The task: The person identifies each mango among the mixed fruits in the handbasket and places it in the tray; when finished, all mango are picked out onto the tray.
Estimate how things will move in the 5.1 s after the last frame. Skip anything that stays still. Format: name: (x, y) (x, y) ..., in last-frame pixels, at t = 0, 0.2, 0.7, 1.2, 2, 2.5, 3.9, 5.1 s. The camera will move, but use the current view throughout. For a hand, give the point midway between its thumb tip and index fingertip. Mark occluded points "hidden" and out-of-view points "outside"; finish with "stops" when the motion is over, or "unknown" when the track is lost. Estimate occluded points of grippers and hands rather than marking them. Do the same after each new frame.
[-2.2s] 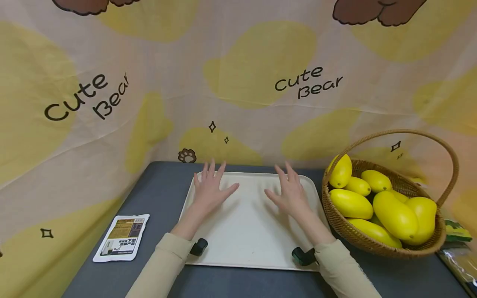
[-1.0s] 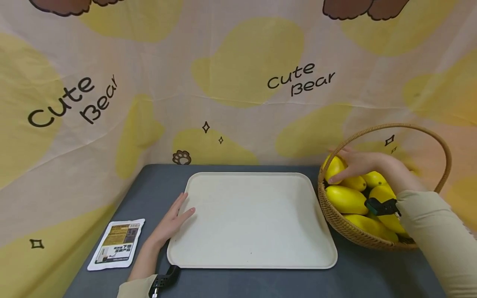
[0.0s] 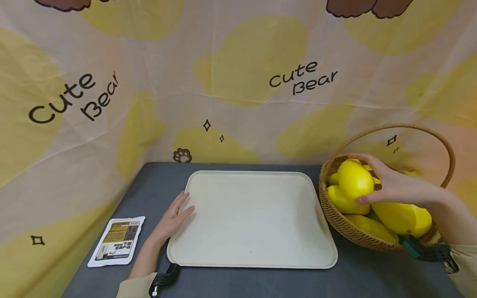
yellow mango: (356, 180) (344, 189) (290, 199) (252, 200) (213, 191) (206, 188) stops
right hand: (350, 176) (339, 184) (286, 195) (248, 196) (211, 187) (204, 185) (218, 176) (316, 206)

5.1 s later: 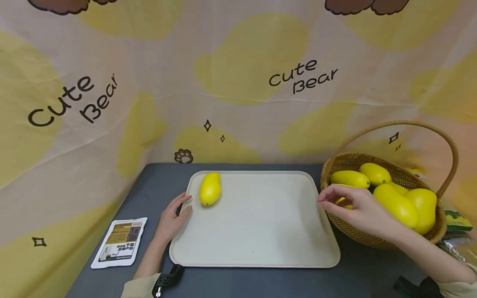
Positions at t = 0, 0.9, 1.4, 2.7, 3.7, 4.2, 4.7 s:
yellow mango: (397, 205) (392, 207) (392, 207) (315, 195) (252, 196) (246, 188) (242, 188)
right hand: (318, 205) (385, 196) (386, 196) (316, 181) (254, 186) (246, 180) (242, 180)

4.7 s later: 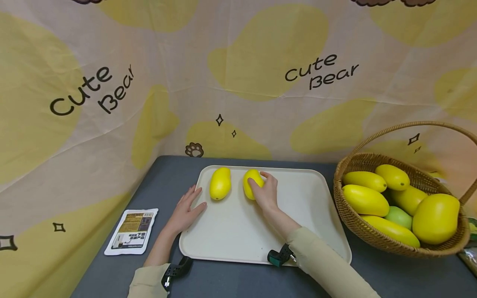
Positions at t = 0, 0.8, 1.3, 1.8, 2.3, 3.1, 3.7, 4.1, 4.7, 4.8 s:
right hand: (253, 177) (252, 178) (256, 177) (268, 180) (297, 186) (377, 158) (391, 169) (388, 167) (390, 163) (392, 162)

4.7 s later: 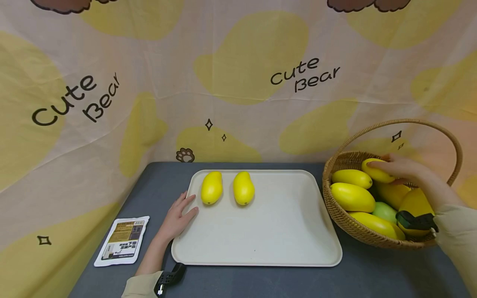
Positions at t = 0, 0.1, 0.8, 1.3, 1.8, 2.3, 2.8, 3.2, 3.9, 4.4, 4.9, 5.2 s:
yellow mango: (378, 171) (378, 170) (375, 177) (337, 187) (290, 182) (277, 181) (271, 183) stops
right hand: (375, 161) (376, 159) (371, 165) (331, 177) (287, 179) (273, 177) (267, 180) (265, 181) (264, 181) (266, 179) (284, 191) (319, 184)

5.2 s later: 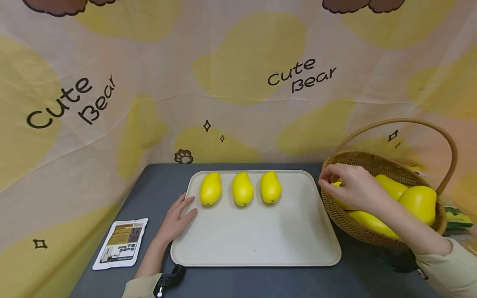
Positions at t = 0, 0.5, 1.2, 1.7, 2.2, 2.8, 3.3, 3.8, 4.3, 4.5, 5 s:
yellow mango: (349, 178) (349, 178) (349, 177) (354, 174) (364, 175) (335, 180) (295, 181) stops
right hand: (317, 183) (349, 171) (351, 176) (357, 169) (369, 170) (339, 180) (298, 184) stops

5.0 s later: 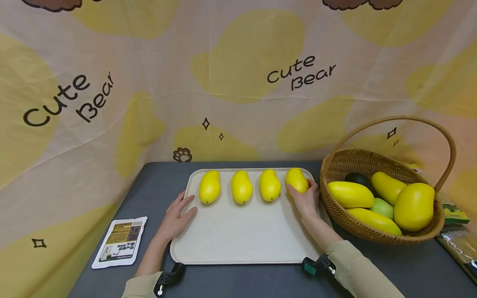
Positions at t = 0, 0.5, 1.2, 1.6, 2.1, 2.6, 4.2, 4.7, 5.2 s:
large yellow mango: (414, 207) (414, 207) (414, 207) (414, 207) (414, 207) (414, 207) hidden (395, 183) (307, 196)
right hand: (296, 183) (296, 182) (296, 181) (296, 177) (294, 194) (377, 190) unknown

